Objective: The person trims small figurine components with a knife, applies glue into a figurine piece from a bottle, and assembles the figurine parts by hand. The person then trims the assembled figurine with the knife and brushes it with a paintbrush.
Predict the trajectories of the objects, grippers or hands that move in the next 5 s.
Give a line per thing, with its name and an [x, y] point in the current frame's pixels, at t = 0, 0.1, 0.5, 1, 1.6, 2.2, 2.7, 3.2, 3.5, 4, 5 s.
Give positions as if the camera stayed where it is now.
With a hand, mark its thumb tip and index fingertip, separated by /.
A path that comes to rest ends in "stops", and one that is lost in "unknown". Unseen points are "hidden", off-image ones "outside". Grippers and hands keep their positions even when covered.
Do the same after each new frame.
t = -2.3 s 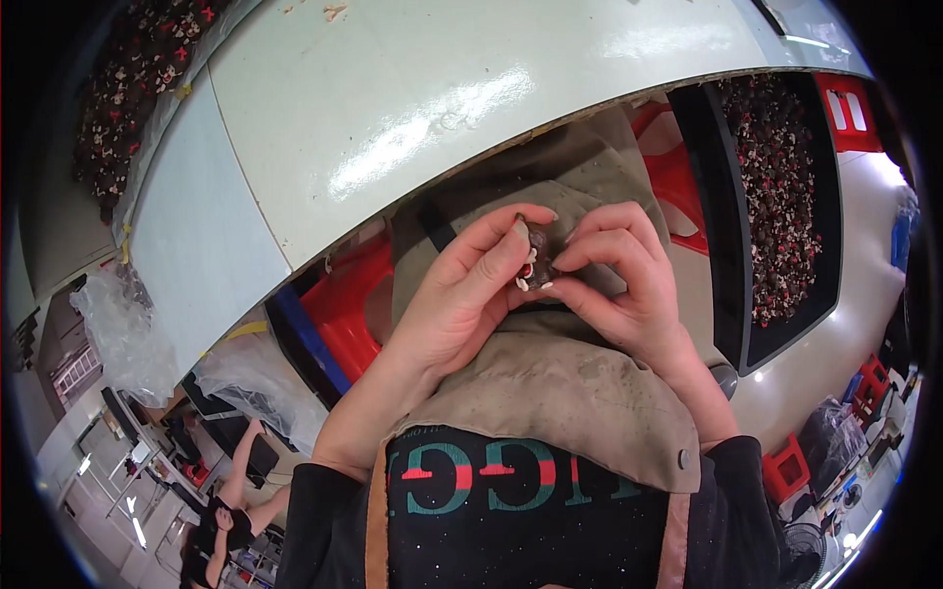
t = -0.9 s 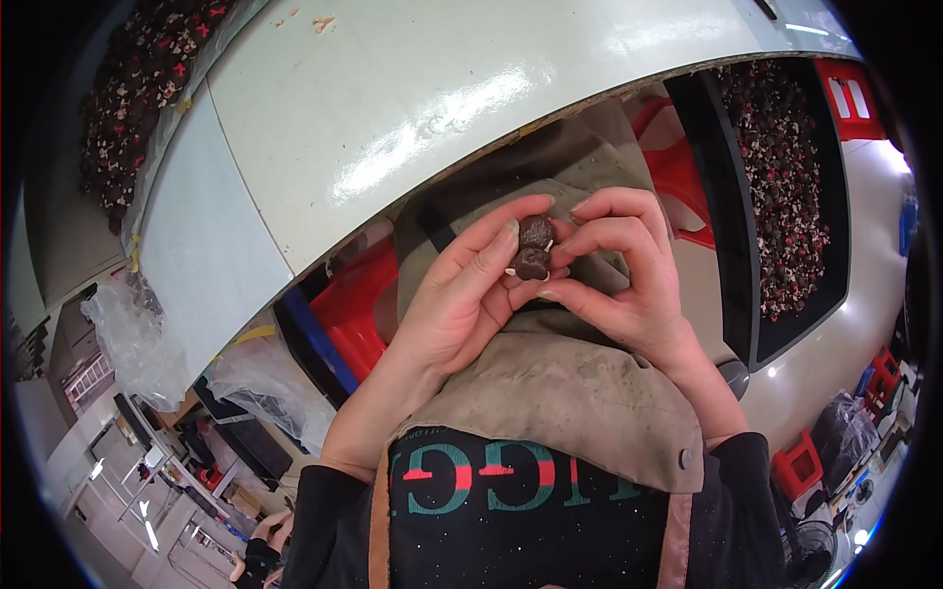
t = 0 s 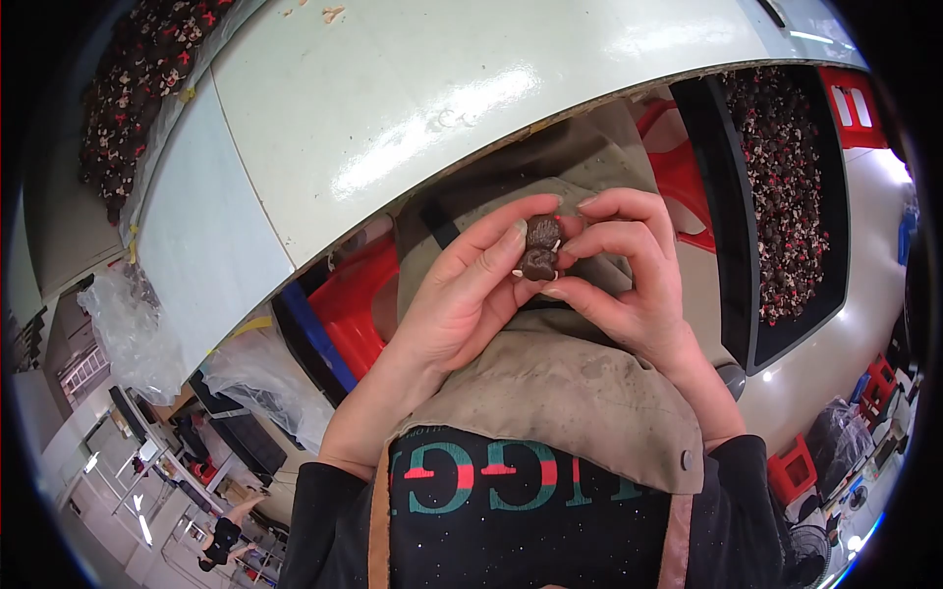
small brown monkey figurine with red bow: [541, 247] [541, 249] [545, 251] [548, 252] [550, 246] [545, 239] [551, 241] [560, 244] [557, 244] [547, 245] [550, 240]
left hand: [507, 229]/[553, 199] [508, 227]/[555, 204] [510, 226]/[552, 206] [517, 230]/[554, 217] [516, 237]/[530, 209] [503, 224]/[523, 190] [533, 266]/[522, 205] [524, 255]/[539, 226] [521, 255]/[539, 225] [509, 233]/[529, 200] [513, 232]/[526, 202]
right hand: [553, 282]/[578, 250] [553, 284]/[578, 251] [554, 283]/[579, 249] [556, 277]/[575, 238] [559, 276]/[575, 235] [555, 277]/[575, 235] [556, 276]/[574, 230] [559, 274]/[569, 228] [557, 279]/[565, 229] [555, 282]/[561, 212] [566, 263]/[557, 205]

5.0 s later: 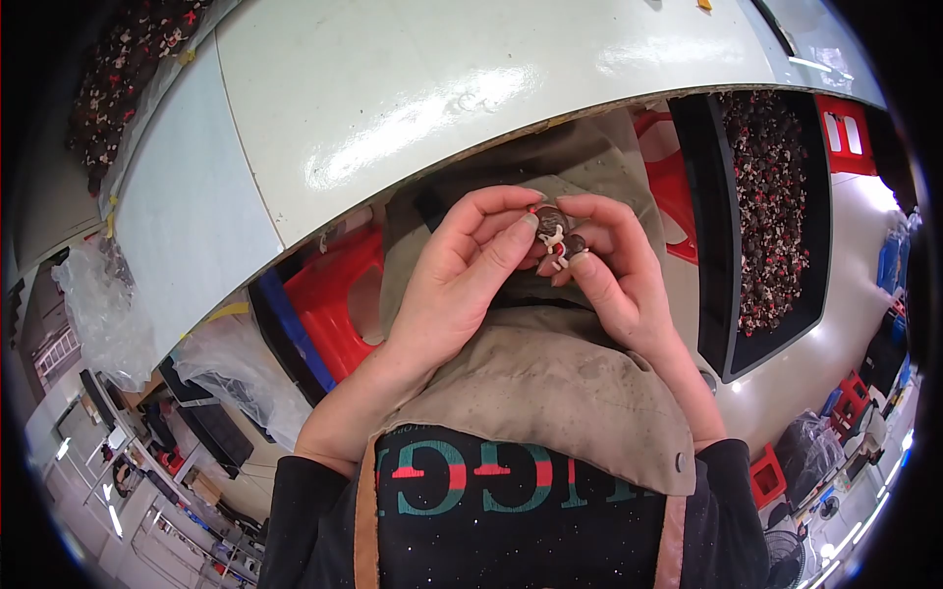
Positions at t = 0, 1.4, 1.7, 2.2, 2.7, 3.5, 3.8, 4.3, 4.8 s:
left hand: [521, 224]/[533, 196] [503, 209]/[537, 200] [504, 212]/[539, 197] [505, 208]/[540, 202] [503, 201]/[538, 208] [498, 194]/[527, 201] [496, 200]/[533, 198] [509, 224]/[542, 211] [513, 224]/[542, 216]
right hand: [570, 259]/[564, 202] [567, 265]/[569, 237] [571, 260]/[570, 232] [575, 258]/[567, 228] [577, 250]/[562, 221] [569, 245]/[562, 214] [582, 242]/[564, 215] [588, 255]/[561, 226] [585, 254]/[564, 229]

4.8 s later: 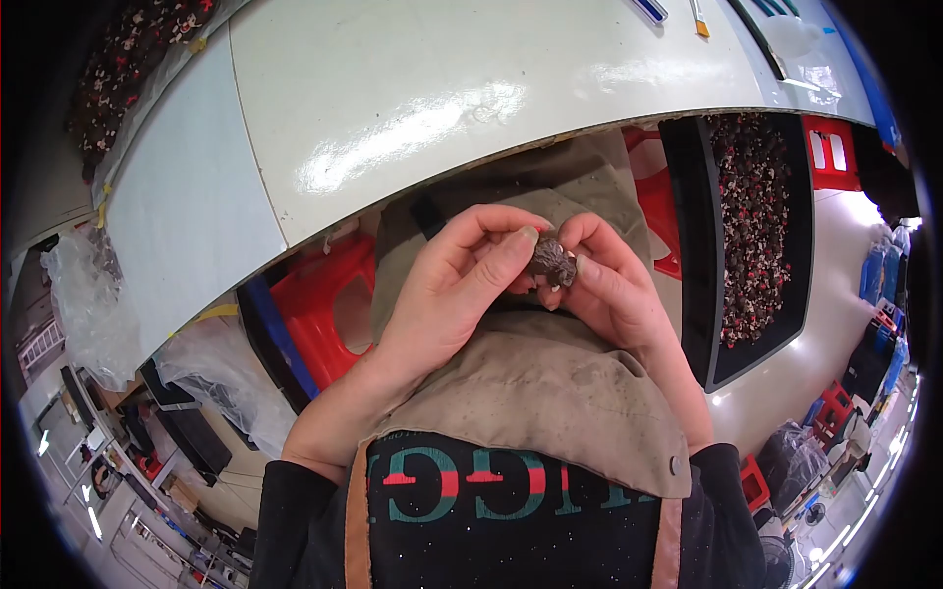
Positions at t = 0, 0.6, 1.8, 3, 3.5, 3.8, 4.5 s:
small brown monkey figurine with red bow: [553, 259] [547, 253] [547, 248] [524, 286] [515, 283] [530, 288] [531, 295]
black utility knife: [756, 32] [756, 32] [756, 32] outside [806, 19] [657, 262] [573, 287]
left hand: [520, 231]/[544, 225] [517, 227]/[543, 213] [519, 236]/[554, 196] [513, 307]/[528, 240] [525, 319]/[530, 244] [540, 327]/[534, 255] [550, 335]/[536, 266]
right hand: [583, 263]/[563, 239] [581, 258]/[567, 247] [561, 283]/[574, 260] outside [809, 47]/[798, 19] [646, 283]/[639, 258] [560, 304]/[571, 288]

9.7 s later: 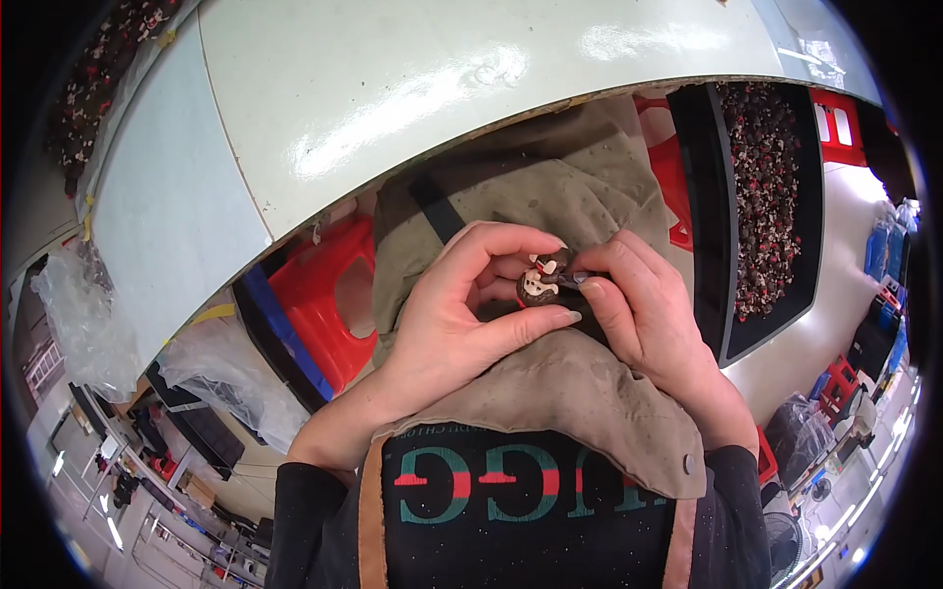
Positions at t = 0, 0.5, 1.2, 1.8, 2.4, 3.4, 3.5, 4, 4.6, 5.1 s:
small brown monkey figurine with red bow: [542, 278] [541, 275] [539, 277] [541, 277] [540, 276] [531, 254] [533, 259] [528, 247] [547, 250] [558, 255]
black utility knife: [595, 275] [590, 276] [587, 277] [589, 278] [591, 271] [714, 148] [758, 51] outside stops
red-handled paintbrush: hidden outside outside outside outside outside outside outside [783, 163] [688, 250]
left hand: [560, 316]/[550, 246] [561, 314]/[548, 237] [556, 314]/[552, 238] [556, 314]/[555, 241] [553, 313]/[547, 238] [548, 292]/[536, 219] [550, 295]/[542, 223] [542, 284]/[534, 209] [565, 286]/[557, 212] [573, 290]/[568, 218]
right hand: [577, 289]/[585, 272] [582, 284]/[591, 271] [578, 281]/[588, 266] [581, 284]/[589, 271] [576, 283]/[589, 266] [712, 153]/[712, 134] [747, 42]/[746, 26] unknown

